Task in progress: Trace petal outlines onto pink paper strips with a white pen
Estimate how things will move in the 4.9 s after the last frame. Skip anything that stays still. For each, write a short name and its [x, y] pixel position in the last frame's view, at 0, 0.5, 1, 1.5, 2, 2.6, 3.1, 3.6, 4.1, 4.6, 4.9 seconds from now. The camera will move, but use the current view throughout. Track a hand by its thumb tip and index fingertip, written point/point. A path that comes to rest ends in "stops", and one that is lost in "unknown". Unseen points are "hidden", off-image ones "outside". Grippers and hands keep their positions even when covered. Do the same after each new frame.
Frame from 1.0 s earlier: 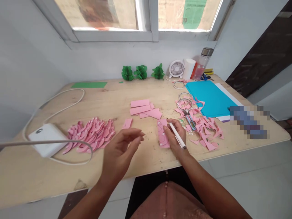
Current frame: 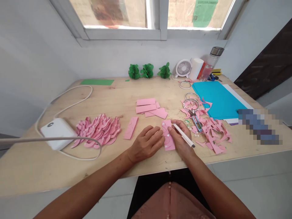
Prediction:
white pen: [184, 136] [183, 136] [180, 137] [181, 137] [167, 142] stops
pink paper strip with petal template: [168, 135] [168, 136] [166, 137] [163, 137] [162, 138] [161, 139] stops
left hand: [161, 140]/[165, 141] [162, 139]/[165, 141] [161, 139]/[163, 141] [160, 137]/[159, 140] [160, 137]/[158, 141] [160, 138]/[158, 141] [157, 140]/[159, 141] [153, 136]/[155, 135] [154, 137]/[157, 135] [156, 136]/[158, 136] [157, 136]/[158, 135]
right hand: [168, 128]/[171, 123] [167, 129]/[170, 124] [168, 128]/[170, 123] [170, 128]/[170, 123] [164, 134]/[161, 131] stops

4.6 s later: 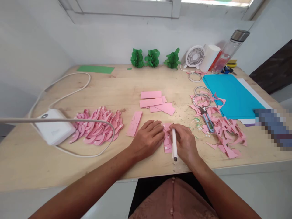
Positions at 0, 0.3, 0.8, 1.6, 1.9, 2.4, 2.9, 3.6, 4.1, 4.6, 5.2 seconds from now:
white pen: [174, 144] [174, 144] [174, 144] [189, 123] [183, 118] [181, 120] [180, 121] [180, 122] [182, 122] stops
right hand: [171, 133]/[168, 129] [171, 133]/[168, 130] [172, 134]/[168, 130] [174, 123]/[170, 121] [169, 121]/[168, 122] [166, 124]/[165, 124] [166, 124]/[165, 125] [167, 124]/[166, 125] [168, 125]/[167, 126] [169, 124]/[168, 126] [170, 124]/[169, 127]

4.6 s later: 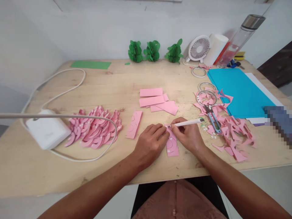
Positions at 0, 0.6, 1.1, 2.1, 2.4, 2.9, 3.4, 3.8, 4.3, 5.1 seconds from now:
white pen: [187, 123] [188, 122] [188, 122] [189, 123] [190, 123] [191, 123] [192, 126] [192, 126] stops
right hand: [172, 126]/[171, 127] [173, 126]/[172, 129] [173, 126]/[172, 129] [174, 127]/[173, 129] [174, 127]/[173, 129] [175, 128]/[174, 129] [176, 129]/[175, 130] [177, 130]/[175, 131] [177, 131]/[176, 132] [178, 132]/[177, 133]

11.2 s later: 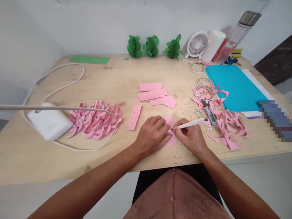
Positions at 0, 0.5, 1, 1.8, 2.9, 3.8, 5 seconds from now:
white pen: [191, 123] [191, 125] [195, 129] [197, 134] [197, 139] [196, 139] [190, 145]
right hand: [175, 127]/[174, 129] [176, 129]/[176, 130] [178, 131]/[179, 134] [180, 135]/[180, 137] [179, 140]/[177, 143] [179, 139]/[177, 142] [173, 143]/[170, 146]

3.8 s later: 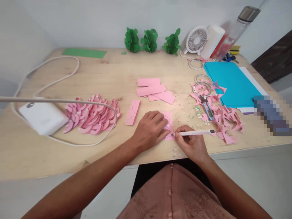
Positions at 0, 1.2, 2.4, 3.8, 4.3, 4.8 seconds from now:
white pen: [194, 133] [188, 139] stops
right hand: [177, 134]/[175, 136] [172, 137]/[169, 140] stops

